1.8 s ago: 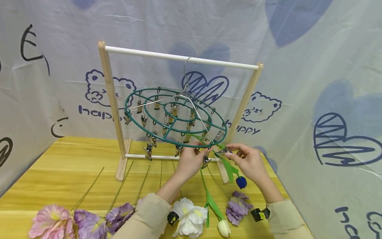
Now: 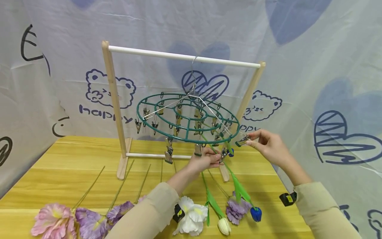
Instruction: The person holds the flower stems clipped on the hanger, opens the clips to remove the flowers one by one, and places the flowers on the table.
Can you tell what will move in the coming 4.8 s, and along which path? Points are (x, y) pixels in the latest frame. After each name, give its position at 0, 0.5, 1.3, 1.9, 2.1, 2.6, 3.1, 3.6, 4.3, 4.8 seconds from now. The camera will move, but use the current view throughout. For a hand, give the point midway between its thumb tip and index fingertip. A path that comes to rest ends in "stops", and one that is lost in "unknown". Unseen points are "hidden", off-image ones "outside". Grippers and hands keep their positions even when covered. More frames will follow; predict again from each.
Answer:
blue tulip with green leaves: (235, 181) (244, 190) (245, 188) (244, 194) stops
left hand: (218, 154) (226, 161) (222, 166) (218, 172) (216, 173) (217, 169) (221, 156) (215, 146) (214, 140) (215, 137)
right hand: (243, 139) (248, 136) (249, 139) (248, 139) (249, 139) (247, 136) (242, 140) (236, 144) (231, 148) (241, 140)

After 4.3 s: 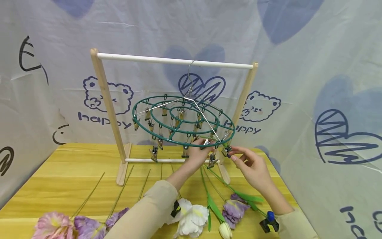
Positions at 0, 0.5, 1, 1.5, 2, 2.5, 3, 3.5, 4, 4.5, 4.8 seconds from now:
blue tulip with green leaves: (224, 146) (225, 145) (225, 145) (224, 145) (225, 146) (229, 154) (232, 157) (233, 158) (231, 158) (228, 160) (228, 163)
right hand: (228, 150) (239, 142) (236, 133) (230, 132) (225, 133) (225, 134) (226, 137) (228, 139) stops

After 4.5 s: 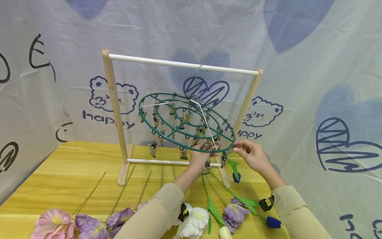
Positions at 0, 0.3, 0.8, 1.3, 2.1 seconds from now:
blue tulip with green leaves: (231, 163) (231, 166) (235, 171) (240, 175) (248, 182)
round green clip hanger: (187, 122) (187, 122) (188, 123) (190, 123) (196, 124)
left hand: (214, 141) (217, 143) (216, 145) (218, 147) (224, 156)
right hand: (230, 146) (230, 146) (233, 145) (237, 144) (246, 141)

